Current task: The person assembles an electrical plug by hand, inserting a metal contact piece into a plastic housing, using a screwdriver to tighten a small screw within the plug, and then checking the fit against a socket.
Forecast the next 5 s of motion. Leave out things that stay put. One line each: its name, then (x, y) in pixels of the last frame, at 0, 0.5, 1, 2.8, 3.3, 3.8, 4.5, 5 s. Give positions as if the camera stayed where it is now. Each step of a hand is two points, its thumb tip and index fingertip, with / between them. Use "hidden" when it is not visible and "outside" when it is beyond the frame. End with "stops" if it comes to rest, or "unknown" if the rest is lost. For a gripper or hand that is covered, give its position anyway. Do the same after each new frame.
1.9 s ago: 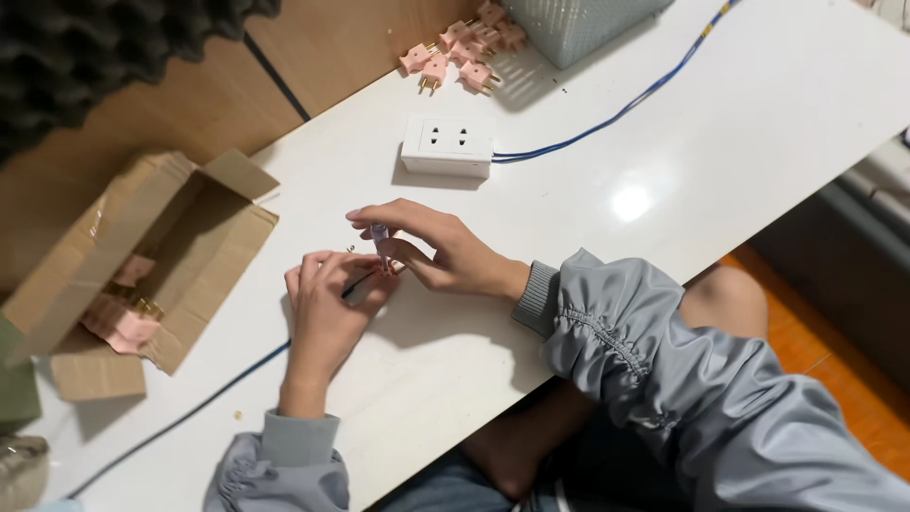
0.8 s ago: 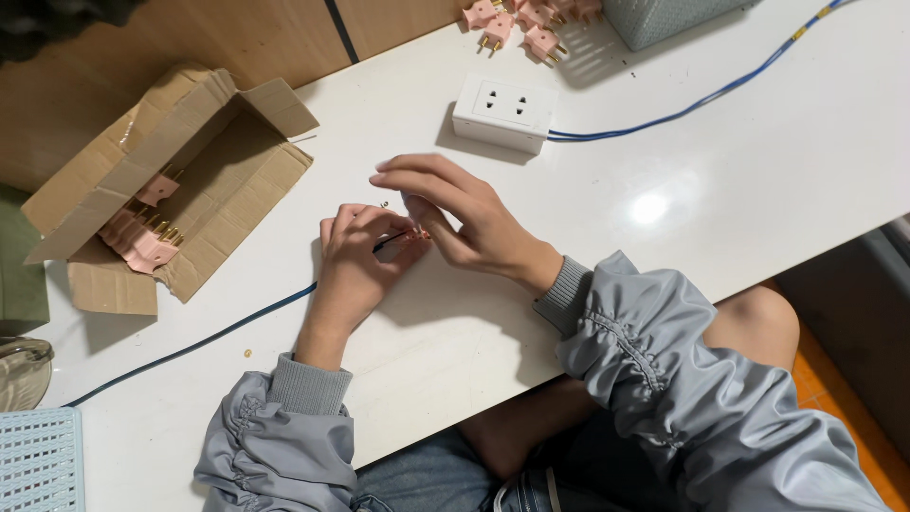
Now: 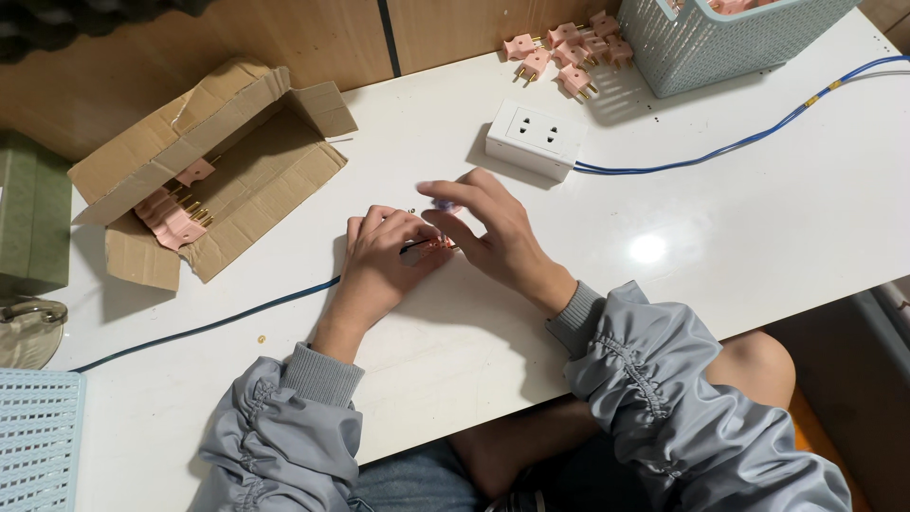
pink plug cover: hidden (451, 207) (451, 207) (451, 207) (477, 221) hidden hidden hidden
clear-handled screwdriver: (444, 210) (453, 213) (503, 175) (483, 193) stops
left hand: (452, 258)/(437, 244) (450, 257)/(442, 235) (452, 257)/(423, 211) unknown
right hand: (433, 217)/(425, 186) (445, 216)/(441, 187) (521, 175)/(537, 166) (482, 231)/(464, 200) (486, 236)/(475, 211) (491, 225)/(466, 195) (484, 247)/(480, 214) (460, 248)/(443, 222)

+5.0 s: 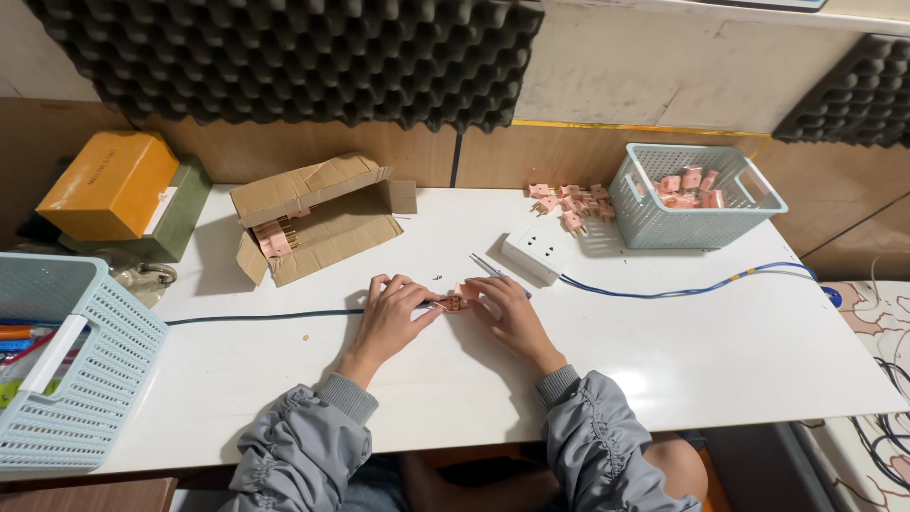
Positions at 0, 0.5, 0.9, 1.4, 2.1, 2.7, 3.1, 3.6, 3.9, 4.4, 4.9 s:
pink plug body with dark blue cord: (452, 303) (441, 299) (443, 301) (445, 301) (451, 306) (453, 302) (455, 309) (455, 309) (457, 313) (418, 273) (426, 283)
pink plug cover: hidden (444, 295) (445, 297) (448, 297) (452, 300) (452, 297) (454, 304) (455, 305) (457, 310) (418, 270) (428, 281)
left hand: (440, 309)/(436, 301) (440, 308)/(435, 294) (441, 310)/(437, 301) (446, 304)/(443, 290) (444, 302)/(439, 300) (451, 311)/(444, 284) (452, 308)/(446, 301) (446, 302)/(440, 309) (446, 304)/(445, 308) (403, 272)/(410, 275) (411, 281)/(419, 283)
right hand: (471, 304)/(463, 284) (456, 311)/(445, 293) (454, 313)/(444, 296) (458, 306)/(444, 290) (461, 312)/(453, 293) (463, 307)/(457, 292) (463, 306)/(457, 294) (461, 309)/(463, 294) (464, 313)/(462, 306) (451, 275)/(448, 271) (453, 271)/(452, 274)

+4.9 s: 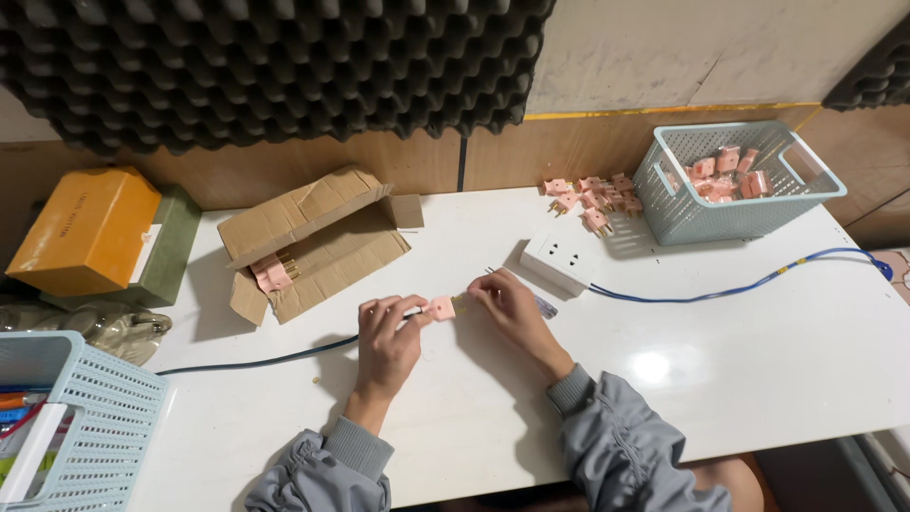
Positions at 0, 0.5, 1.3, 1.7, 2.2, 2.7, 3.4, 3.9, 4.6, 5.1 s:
pink plug body with dark blue cord: (441, 309) (449, 318) (441, 297) (425, 288) (431, 291) (446, 298) (449, 300) (451, 303) (427, 288) (427, 291)
pink plug cover: (442, 307) (450, 315) (441, 294) (425, 285) (433, 290) (448, 297) (449, 299) (452, 301) (429, 287) (428, 291)
clear-handled screwdriver: (528, 294) (528, 294) (528, 294) (528, 294) (528, 294) (528, 294) (528, 294) (528, 294) (519, 290) (477, 319)
left hand: (423, 308)/(433, 312) (433, 313)/(451, 319) (431, 307)/(437, 293) (425, 300)/(416, 286) (433, 303)/(427, 290) (449, 310)/(449, 295) (445, 314)/(445, 294) (441, 315)/(448, 297) (419, 301)/(421, 289) (425, 306)/(422, 295)
right hand: (469, 291)/(468, 292) (459, 313)/(458, 306) (473, 289)/(469, 277) (459, 295)/(457, 290) (461, 306)/(449, 295) (456, 309)/(450, 305) (456, 306)/(458, 305) (453, 307)/(469, 299) (529, 305)/(538, 292) (489, 335)/(492, 323)

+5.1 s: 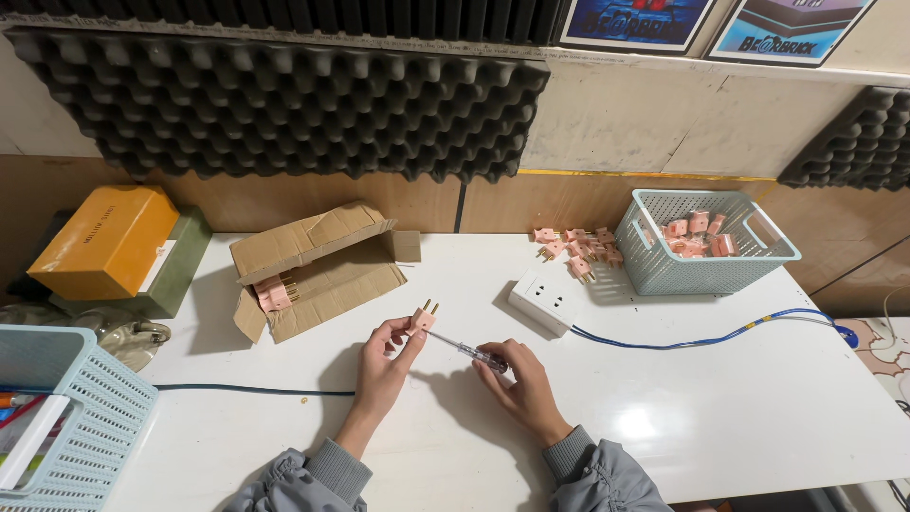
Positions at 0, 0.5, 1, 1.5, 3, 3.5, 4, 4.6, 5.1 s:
pink plug body with dark blue cord: (422, 320) (423, 321) (424, 322) (422, 324) (430, 330) (428, 327) (427, 328) (425, 335) (433, 340)
pink plug cover: (424, 320) (424, 321) (425, 322) (423, 324) (432, 330) (429, 327) (429, 328) (428, 333) (434, 340)
left hand: (419, 334)/(417, 325) (420, 334)/(419, 326) (421, 334)/(420, 330) (421, 338)/(414, 331) (428, 340)/(429, 338) (427, 339)/(427, 330) (426, 340)/(425, 332) (426, 347)/(417, 348) (429, 347)/(423, 354)

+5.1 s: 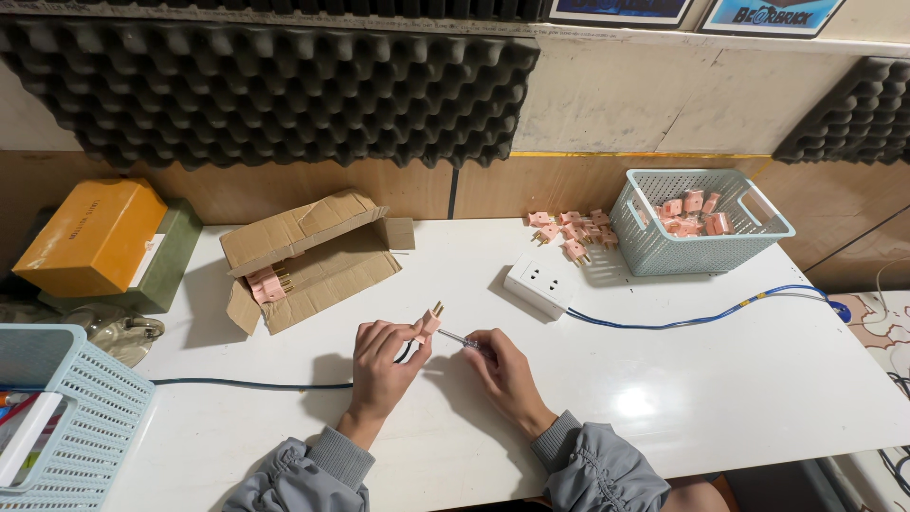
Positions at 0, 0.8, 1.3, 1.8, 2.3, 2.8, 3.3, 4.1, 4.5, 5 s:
clear-handled screwdriver: (466, 341) (466, 347) (464, 347) (470, 342) (468, 339) (470, 344) (466, 350) (469, 353) (468, 354) (489, 327)
right hand: (470, 350)/(473, 349) (471, 347)/(464, 343) (472, 351)/(462, 355) (470, 349)/(467, 343) (464, 349)/(476, 348) (466, 352)/(472, 353) (464, 358)/(471, 356) (465, 361)/(476, 362) (467, 357)/(474, 373) (493, 338)/(490, 329)

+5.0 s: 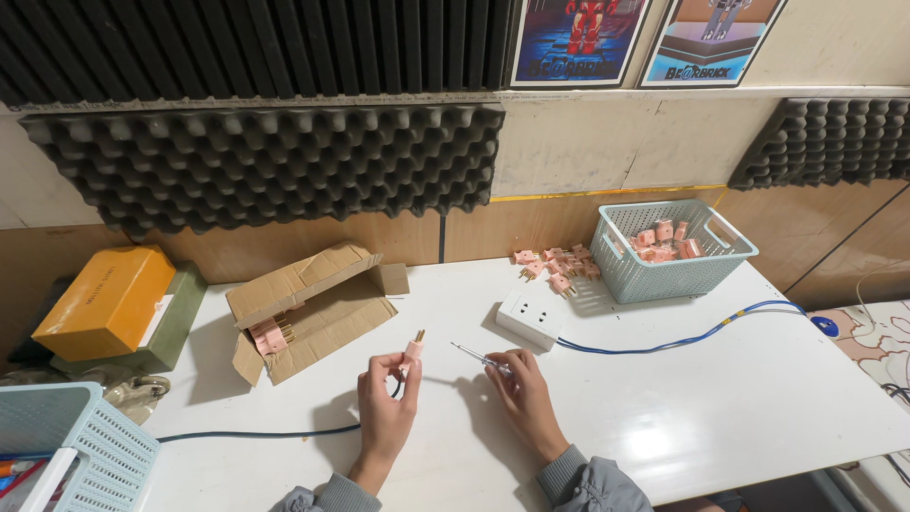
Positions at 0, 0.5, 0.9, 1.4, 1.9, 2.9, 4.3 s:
pink plug body with dark blue cord: (414, 350) (417, 354) (439, 373) (443, 373) (441, 374) (427, 361) (448, 392)
pink plug cover: (415, 350) (418, 354) (440, 372) (443, 372) (443, 372) (429, 359) hidden
white socket box with blue wires: (529, 316) (529, 316) (529, 316) (529, 316) (529, 316) (541, 320) (470, 399)
left hand: (415, 367)/(404, 365) (412, 363)/(414, 344) (438, 384)/(434, 355) (443, 384)/(440, 359) (441, 384)/(437, 358) (422, 371)/(425, 346) (447, 388)/(452, 385)
right hand: (489, 370)/(486, 362) (480, 356)/(478, 342) (461, 380)/(455, 355) (464, 377)/(458, 359) (461, 380)/(461, 364) (532, 345)/(557, 310) (472, 430)/(477, 373)

